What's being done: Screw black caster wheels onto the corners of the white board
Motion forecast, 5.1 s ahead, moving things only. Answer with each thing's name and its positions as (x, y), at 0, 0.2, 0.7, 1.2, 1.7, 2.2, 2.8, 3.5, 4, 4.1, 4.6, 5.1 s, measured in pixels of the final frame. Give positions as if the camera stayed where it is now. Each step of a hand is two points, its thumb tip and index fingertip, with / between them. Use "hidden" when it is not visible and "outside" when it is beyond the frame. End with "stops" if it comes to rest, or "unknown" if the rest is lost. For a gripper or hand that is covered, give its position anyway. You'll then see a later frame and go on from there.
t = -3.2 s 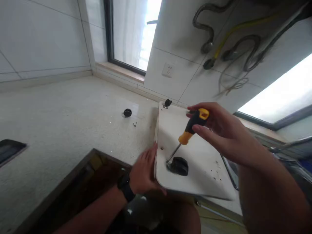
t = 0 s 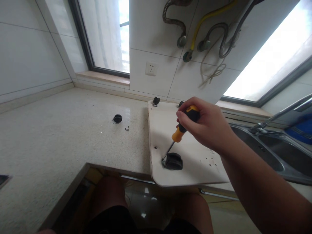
yellow and black screwdriver: (179, 133) (178, 133) (179, 133) (181, 133) (181, 133) (179, 134) (175, 132) (224, 118) (243, 162) (235, 159) (217, 155) (212, 155)
black caster wheel: (173, 161) (173, 161) (173, 161) (173, 161) (173, 161) (173, 161) (173, 161) (173, 161) (173, 158) (173, 157) (169, 157) (168, 156)
right hand: (176, 114)/(180, 115) (177, 114)/(181, 116) (177, 113)/(182, 115) (178, 115)/(183, 115) (179, 120)/(181, 112) (170, 125)/(175, 114) (173, 124)/(174, 111) (234, 104)/(249, 91) (254, 152)/(268, 137) (252, 150)/(267, 138) (221, 149)/(231, 136) (213, 155)/(218, 139)

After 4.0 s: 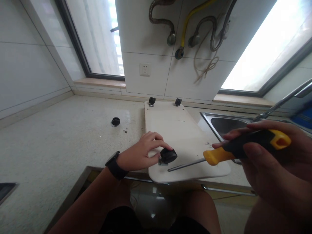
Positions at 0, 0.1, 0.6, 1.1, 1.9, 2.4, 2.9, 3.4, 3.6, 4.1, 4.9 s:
yellow and black screwdriver: (225, 153) (220, 151) (203, 148) (195, 148) (174, 143) (173, 143) (175, 145) (175, 143) (172, 134) (173, 126) (173, 146)
white board: (178, 137) (178, 137) (178, 137) (178, 137) (178, 137) (178, 137) (178, 137) (181, 139) (182, 134) (182, 126) (177, 130)
black caster wheel: (168, 155) (167, 154) (164, 154) (164, 154) (164, 154) (167, 158) (167, 158) (167, 156) (167, 149) (169, 141) (169, 151)
left hand: (158, 153)/(173, 150) (158, 157)/(171, 151) (163, 158)/(170, 148) (153, 160)/(152, 142) (167, 183)/(149, 148) (168, 157)/(164, 153) (169, 157)/(169, 156) (169, 152)/(169, 154) (168, 146)/(167, 146) (169, 137)/(169, 137) (169, 153)/(167, 153)
right hand: (236, 141)/(247, 125) (234, 141)/(248, 127) (207, 142)/(215, 128) (197, 148)/(200, 132) (165, 134)/(164, 107) (159, 132)/(175, 122) (167, 136)/(174, 123) (167, 127)/(178, 120) (165, 120)/(173, 112) (171, 112)/(174, 106) (178, 146)/(172, 133)

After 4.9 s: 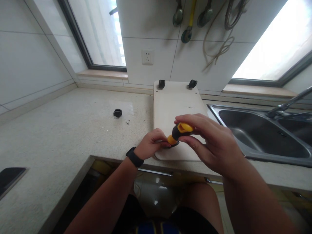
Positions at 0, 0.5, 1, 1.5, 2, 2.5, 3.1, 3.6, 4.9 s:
yellow and black screwdriver: (175, 135) (176, 137) (178, 141) (175, 137) (175, 138) (175, 138) (174, 137) (173, 138) (212, 146)
left hand: (171, 144)/(170, 145) (174, 145)/(171, 142) (172, 144)/(173, 144) (171, 144)/(172, 145) (170, 144)/(172, 145) (170, 144)/(173, 144) (169, 144)/(172, 144) (169, 143)/(172, 144) (178, 156)/(176, 143)
right hand: (182, 136)/(175, 120) (176, 134)/(178, 114) (174, 135)/(184, 128) (177, 135)/(181, 124) (174, 135)/(178, 126) (175, 135)/(177, 128) (175, 134)/(173, 127) (182, 135)/(173, 129) (224, 133)/(230, 131)

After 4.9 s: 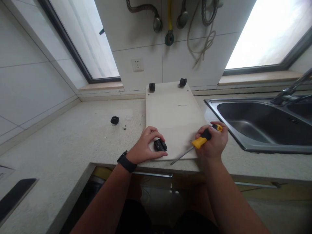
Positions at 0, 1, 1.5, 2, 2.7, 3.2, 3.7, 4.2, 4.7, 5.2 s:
yellow and black screwdriver: (200, 141) (191, 144) (170, 133) (167, 135) (149, 138) (146, 142) (145, 143) (140, 147) (144, 146) (147, 143)
black caster wheel: (160, 146) (147, 143) (145, 144) (144, 144) (143, 144) (143, 146) stops
left hand: (167, 155)/(164, 142) (148, 149)/(154, 146) (147, 148)/(149, 146) (146, 149)/(149, 146) stops
right hand: (209, 127)/(216, 123) (200, 131)/(210, 129) (171, 125)/(185, 117) (167, 129)/(180, 120) (151, 136)/(149, 122) (142, 136)/(150, 131) (134, 141)/(151, 137) (137, 151)/(139, 138) (139, 146)/(141, 127) (139, 141)/(155, 129)

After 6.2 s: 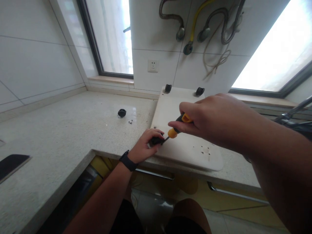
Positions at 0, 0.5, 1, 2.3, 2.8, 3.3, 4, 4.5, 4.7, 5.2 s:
yellow and black screwdriver: (175, 129) (175, 130) (174, 130) (173, 132) (206, 128) (210, 137) (209, 137) (204, 133) (203, 127) (174, 118)
black caster wheel: (156, 140) (157, 140) (156, 141) (157, 141) (156, 140) (156, 141) (160, 135) (159, 135) (158, 134) (147, 131)
left hand: (159, 146)/(163, 139) (158, 145)/(163, 139) (158, 145)/(164, 139) (159, 145)/(164, 139) (158, 144)/(164, 140) (159, 145)/(165, 139) (156, 138)/(162, 130) (160, 141)/(160, 129) (157, 140)/(159, 128) (147, 137)/(147, 125)
right hand: (170, 125)/(187, 124) (173, 133)/(187, 125) (181, 130)/(181, 126) (167, 138)/(173, 125) (222, 111)/(225, 112) (227, 119)/(218, 122) (222, 121)/(220, 124) (218, 124)/(222, 123) (213, 119)/(229, 116) (175, 115)/(187, 102)

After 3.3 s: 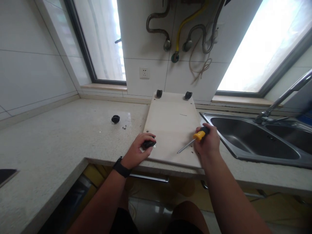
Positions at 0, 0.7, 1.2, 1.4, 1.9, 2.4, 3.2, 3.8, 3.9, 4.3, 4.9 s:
yellow and black screwdriver: (198, 137) (197, 137) (192, 134) (189, 128) (161, 122) (150, 122) (144, 123) (138, 124) (138, 123) (139, 122) (137, 121)
black caster wheel: (148, 144) (152, 138) (151, 138) (150, 138) (139, 136) (139, 136) (137, 138) stops
left hand: (151, 148)/(156, 142) (148, 142)/(153, 133) (152, 144)/(151, 132) (149, 144)/(150, 132) (139, 141)/(139, 129) (140, 141)/(138, 129) (140, 143)/(133, 132) (140, 142)/(136, 134) stops
right hand: (210, 120)/(204, 123) (206, 122)/(205, 124) (202, 125)/(206, 124) (197, 121)/(210, 117) (162, 119)/(170, 107) (151, 119)/(148, 105) (146, 121)/(136, 107) (136, 124)/(123, 108) (139, 122)/(121, 109) (131, 123)/(133, 111) (129, 120)/(131, 110)

